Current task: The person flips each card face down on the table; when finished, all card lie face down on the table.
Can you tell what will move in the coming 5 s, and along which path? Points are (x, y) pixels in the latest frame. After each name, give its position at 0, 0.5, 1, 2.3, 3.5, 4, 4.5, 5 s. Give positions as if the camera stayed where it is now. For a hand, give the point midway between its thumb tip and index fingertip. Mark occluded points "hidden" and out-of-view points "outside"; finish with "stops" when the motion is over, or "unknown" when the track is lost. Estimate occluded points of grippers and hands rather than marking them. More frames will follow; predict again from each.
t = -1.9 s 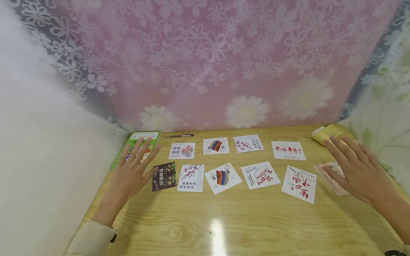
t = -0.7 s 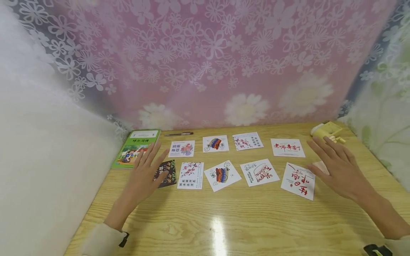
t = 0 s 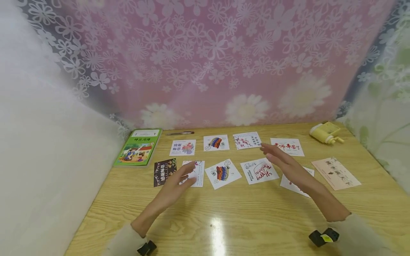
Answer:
white card with rainbow cake drawing: (223, 174) (223, 174) (223, 174) (224, 167) (221, 164) (226, 167) (225, 168) (222, 168)
left hand: (200, 169) (206, 173) (209, 174) (212, 171) stops
right hand: (268, 150) (244, 154) (238, 158) (239, 156) (240, 161) stops

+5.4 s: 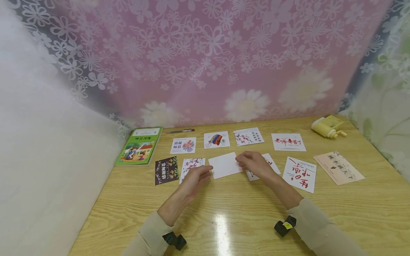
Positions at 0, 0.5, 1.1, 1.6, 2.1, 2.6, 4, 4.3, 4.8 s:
white Happy Birthday script card: (261, 167) (261, 167) (261, 167) (261, 167) (261, 167) (264, 164) (260, 155) stops
left hand: (215, 168) (216, 167) (231, 165) (247, 168) (249, 168) (249, 166) (249, 153) stops
right hand: (241, 158) (248, 153) (269, 149) (279, 150) (276, 154) (280, 154) (276, 156) (276, 158) (278, 161)

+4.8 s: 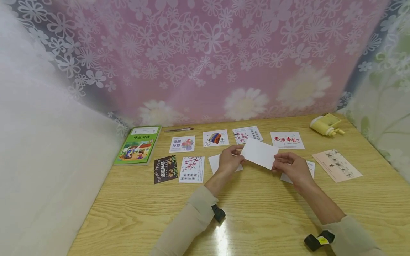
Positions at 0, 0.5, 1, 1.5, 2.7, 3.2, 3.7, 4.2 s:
left hand: (248, 153) (248, 155) (248, 150) (249, 150) (287, 159) stops
right hand: (277, 159) (279, 159) (279, 158) (280, 156) (329, 162) (324, 164) unknown

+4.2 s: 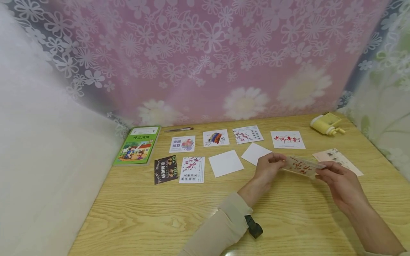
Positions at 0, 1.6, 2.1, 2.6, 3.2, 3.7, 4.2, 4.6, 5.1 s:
left hand: (291, 160) (290, 165) (291, 166) (292, 166) (291, 162) (306, 159) (321, 159) (329, 163) (331, 164)
right hand: (320, 167) (315, 172) (319, 169) (321, 166) (325, 167) (347, 157) (354, 152) (357, 154) (358, 156)

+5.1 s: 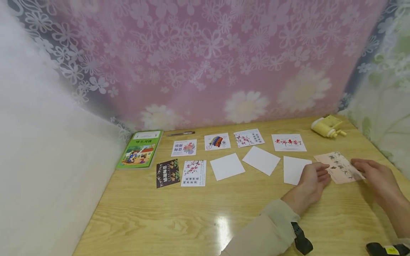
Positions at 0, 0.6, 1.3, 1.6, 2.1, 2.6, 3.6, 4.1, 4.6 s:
left hand: (332, 166) (328, 165) (330, 160) (327, 164) (325, 169) (329, 171) (332, 170) (328, 166) (298, 146)
right hand: (360, 158) (362, 159) (360, 167) (360, 167) (357, 162) (360, 164) (361, 163) (354, 156) unknown

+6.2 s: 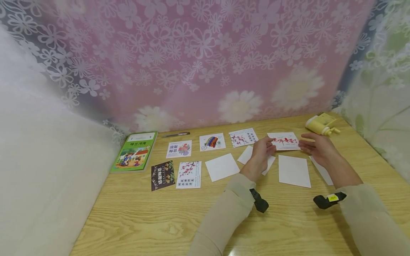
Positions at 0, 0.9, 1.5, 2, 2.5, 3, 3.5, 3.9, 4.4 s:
white card with one line of red Chinese text: (284, 142) (288, 138) (294, 140) (291, 142) (291, 141) (293, 141) (291, 141) stops

